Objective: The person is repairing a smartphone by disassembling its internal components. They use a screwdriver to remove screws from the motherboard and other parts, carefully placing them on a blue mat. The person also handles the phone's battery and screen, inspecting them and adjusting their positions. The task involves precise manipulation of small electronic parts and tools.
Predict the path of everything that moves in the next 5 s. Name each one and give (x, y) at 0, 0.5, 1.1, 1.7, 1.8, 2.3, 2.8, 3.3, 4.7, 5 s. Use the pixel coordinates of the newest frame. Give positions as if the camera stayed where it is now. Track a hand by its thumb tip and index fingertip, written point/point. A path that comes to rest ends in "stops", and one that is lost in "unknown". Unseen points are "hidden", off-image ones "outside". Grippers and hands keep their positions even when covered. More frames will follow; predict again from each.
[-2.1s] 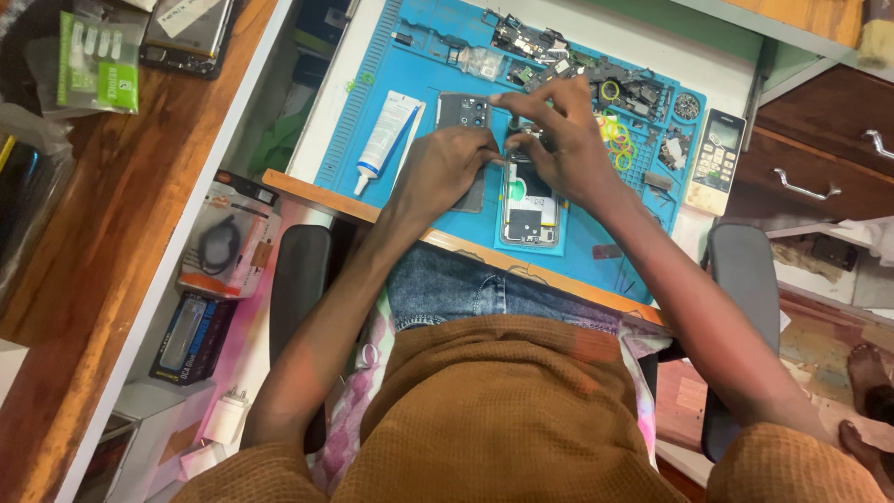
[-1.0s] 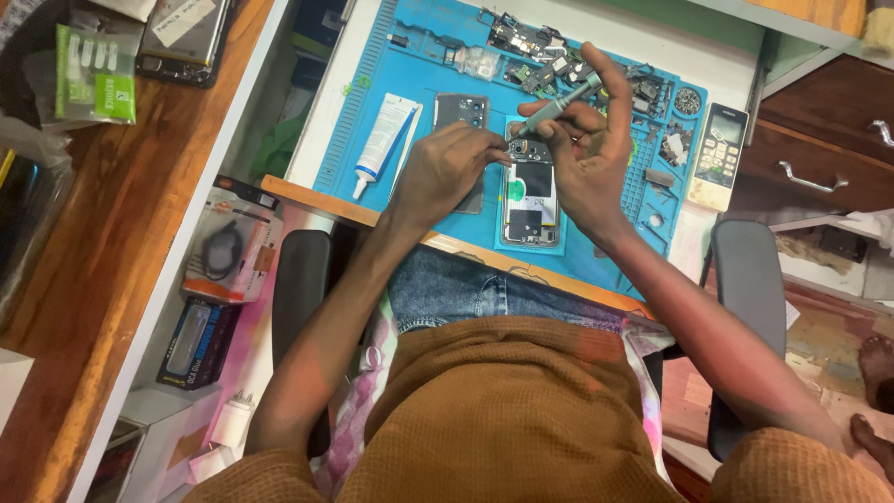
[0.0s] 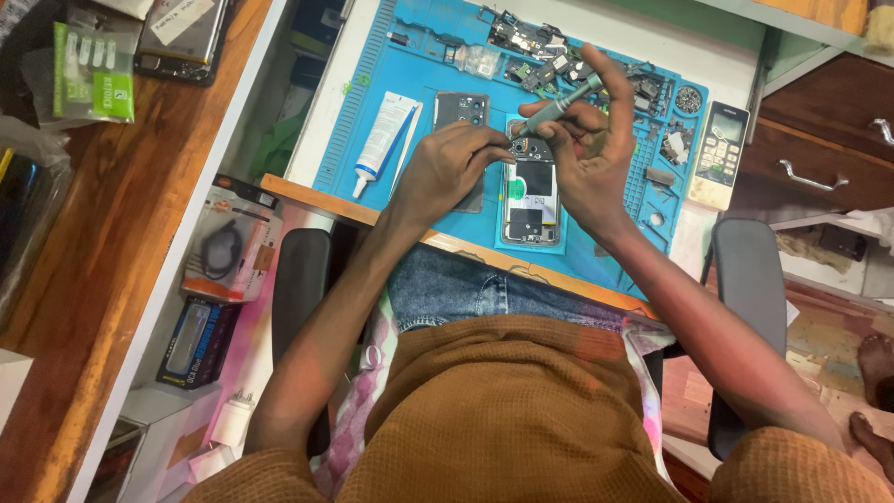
gray precision screwdriver: (556, 108) (557, 108) (560, 108) (560, 90) (561, 91) (560, 92) (559, 92) (548, 92) (552, 91) (531, 96)
left hand: (511, 158)/(506, 147) (509, 155)/(507, 143) (511, 157)/(506, 146) (503, 159)/(493, 157) (502, 160)/(494, 157) (502, 163)/(500, 153) (501, 165)/(502, 153) (500, 170)/(503, 155) (481, 155)/(506, 123) (482, 154)/(502, 125)
right hand: (542, 125)/(590, 60) (544, 125)/(592, 60) (546, 121)/(598, 59) (555, 95)/(595, 48) (553, 98)/(594, 46) (551, 98)/(592, 46) (550, 100)/(594, 44) (538, 107)/(580, 39) (538, 106)/(582, 37) (524, 118)/(534, 54)

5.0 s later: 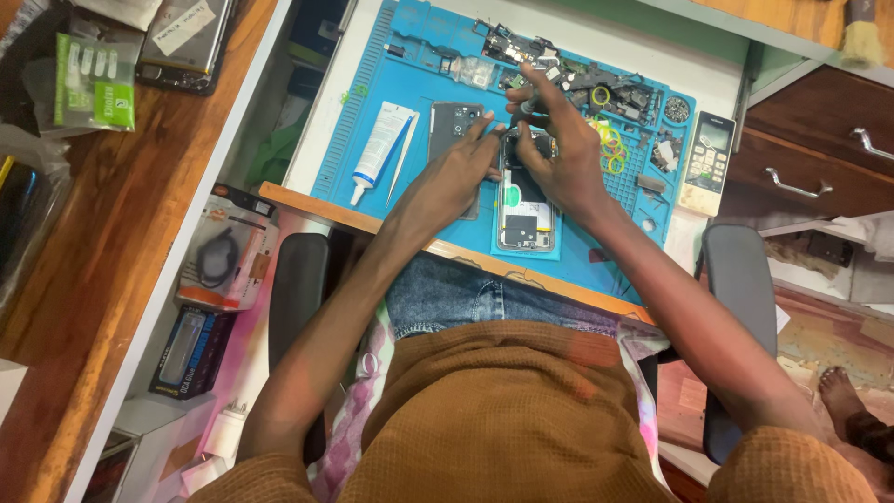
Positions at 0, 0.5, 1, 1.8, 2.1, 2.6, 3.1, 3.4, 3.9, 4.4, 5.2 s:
gray precision screwdriver: (528, 105) (518, 102) (518, 104) (513, 105) (512, 107) (536, 113) (562, 121) (560, 125) (566, 122) (576, 115) (554, 102)
left hand: (481, 161)/(500, 133) (482, 163)/(498, 134) (493, 171)/(489, 163) (497, 180)/(486, 172) (496, 177)/(486, 170) (495, 162)/(492, 152) (500, 152)/(499, 145) (503, 153)/(503, 145) (509, 153)/(506, 148) (507, 155)/(506, 146) (495, 170)/(490, 153)
right hand: (522, 126)/(531, 65) (516, 121)/(510, 67) (518, 120)/(508, 66) (518, 122)/(504, 71) (521, 118)/(503, 73) (520, 119)/(541, 58) (539, 135)/(604, 76) (537, 144)/(600, 84) (545, 139)/(613, 81) (553, 129)/(625, 71) (540, 105)/(582, 56)

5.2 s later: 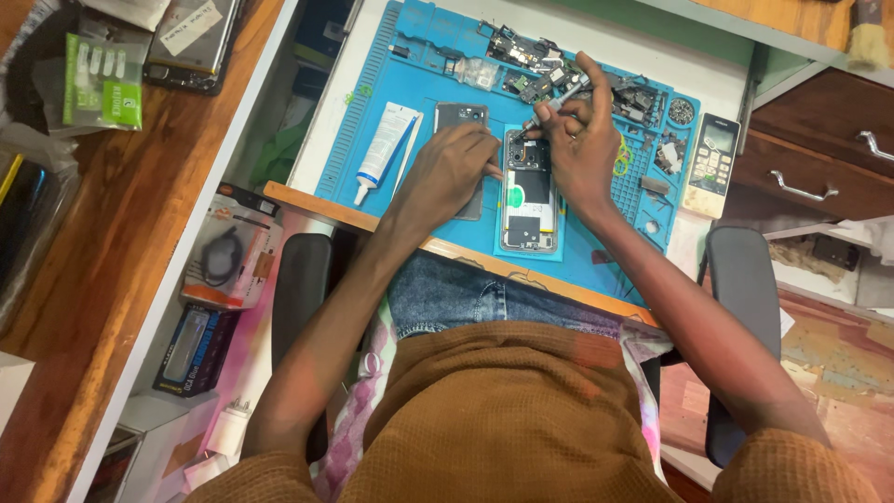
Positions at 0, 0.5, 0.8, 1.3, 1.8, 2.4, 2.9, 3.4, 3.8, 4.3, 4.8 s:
gray precision screwdriver: (556, 102) (549, 107) (558, 107) (551, 112) (554, 109) (516, 120) (514, 117) (522, 107) (515, 119) (523, 111) (520, 120)
left hand: (497, 169)/(492, 153) (498, 173)/(510, 141) (492, 160)/(505, 140) (489, 165)/(496, 142) (490, 165)/(497, 141) (489, 163)/(494, 144) (485, 171)/(497, 144) (487, 169)/(496, 150) (490, 171)/(501, 149) (501, 175)/(490, 163) (506, 166)/(496, 161)
right hand: (542, 105)/(584, 55) (537, 107)/(578, 56) (544, 105)/(590, 56) (539, 113)/(579, 59) (543, 110)/(584, 56) (530, 136)/(514, 90) (542, 134)/(502, 90) (525, 126)/(510, 75) (534, 133)/(503, 91) (524, 131)/(516, 80) (520, 140)/(514, 89)

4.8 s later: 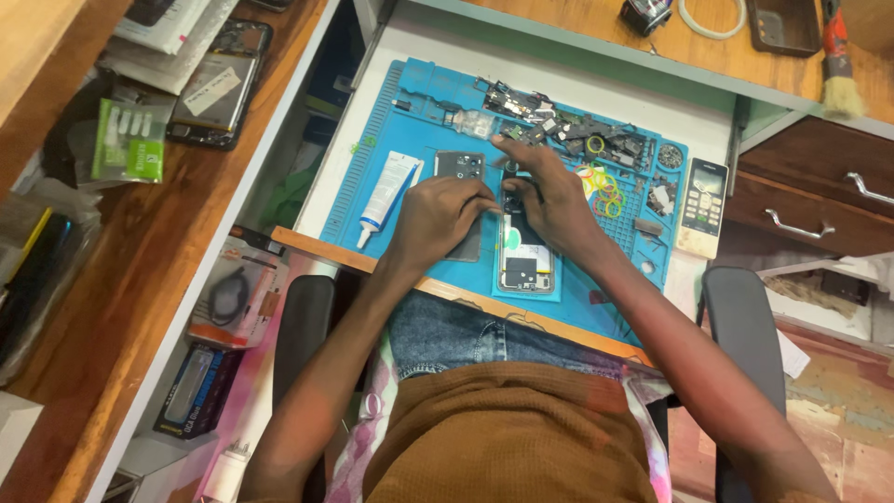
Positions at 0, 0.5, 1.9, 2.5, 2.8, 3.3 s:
gray precision screwdriver: (508, 163) (556, 149) (552, 163) (556, 161) (593, 130) (575, 143)
left hand: (497, 207)/(487, 201) (490, 189)/(489, 181) (494, 198)/(493, 188) (493, 198)/(494, 189) (486, 190)/(487, 185) (493, 205)/(494, 202)
right hand: (510, 181)/(501, 137) (542, 162)/(599, 107) (541, 174)/(596, 118) (545, 175)/(602, 118) (581, 135)/(625, 93) (567, 146)/(601, 106)

